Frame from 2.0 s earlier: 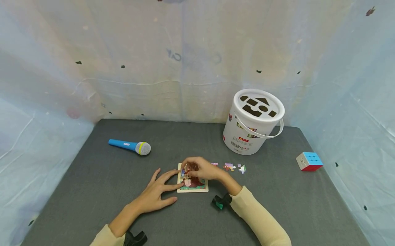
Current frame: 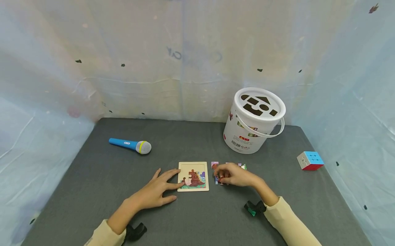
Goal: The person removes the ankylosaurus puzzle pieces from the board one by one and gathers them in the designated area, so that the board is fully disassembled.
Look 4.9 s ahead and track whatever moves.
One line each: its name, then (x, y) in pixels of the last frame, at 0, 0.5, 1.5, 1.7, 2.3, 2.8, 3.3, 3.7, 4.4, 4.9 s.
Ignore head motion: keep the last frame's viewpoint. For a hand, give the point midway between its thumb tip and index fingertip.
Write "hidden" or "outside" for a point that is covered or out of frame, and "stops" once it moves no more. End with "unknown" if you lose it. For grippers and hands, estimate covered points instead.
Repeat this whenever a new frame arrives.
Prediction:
right hand: (215, 180) (214, 183) (214, 183) (208, 180) (187, 176) stops

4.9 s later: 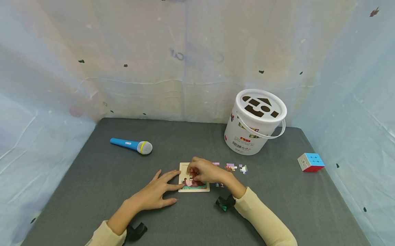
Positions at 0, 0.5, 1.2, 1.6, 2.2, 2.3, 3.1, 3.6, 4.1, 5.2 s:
brown dinosaur body puzzle piece: (194, 174) (194, 173) (193, 173) (193, 173) (193, 172) (194, 170) (202, 166) (223, 166) (235, 176) (234, 179)
right hand: (188, 178) (187, 178) (186, 178) (186, 179) (186, 175) (187, 173) (198, 165) (220, 165) (229, 177) (229, 181)

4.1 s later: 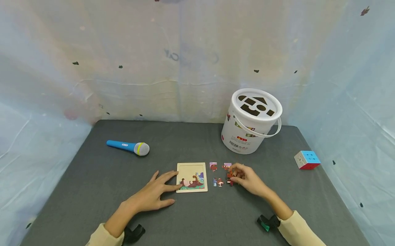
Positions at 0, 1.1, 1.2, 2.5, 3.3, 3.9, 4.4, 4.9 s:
right hand: (226, 176) (226, 180) (227, 180) (227, 181) (229, 182) (210, 175) (194, 174) (193, 176)

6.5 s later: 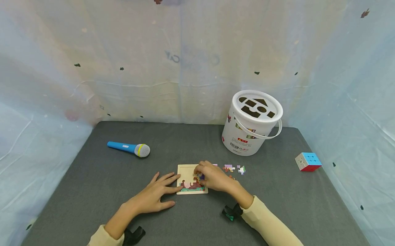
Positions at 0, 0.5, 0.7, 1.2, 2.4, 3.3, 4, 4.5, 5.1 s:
purple and yellow puzzle piece: (200, 176) (200, 177) (200, 177) (201, 179) (202, 178) (201, 176) (202, 175) (214, 175) (239, 177)
right hand: (193, 180) (193, 181) (193, 182) (197, 178) (196, 181) (196, 178) (198, 177) (212, 174) (235, 177)

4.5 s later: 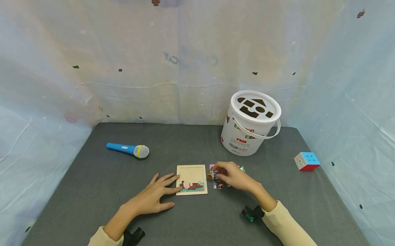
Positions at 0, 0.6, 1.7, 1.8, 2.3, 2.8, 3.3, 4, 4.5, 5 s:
purple and yellow puzzle piece: (213, 176) (238, 177) (244, 181) stops
right hand: (211, 175) (234, 177) (241, 184) (241, 184) (241, 184) (241, 183) (241, 184) (242, 183) (216, 177) (180, 185)

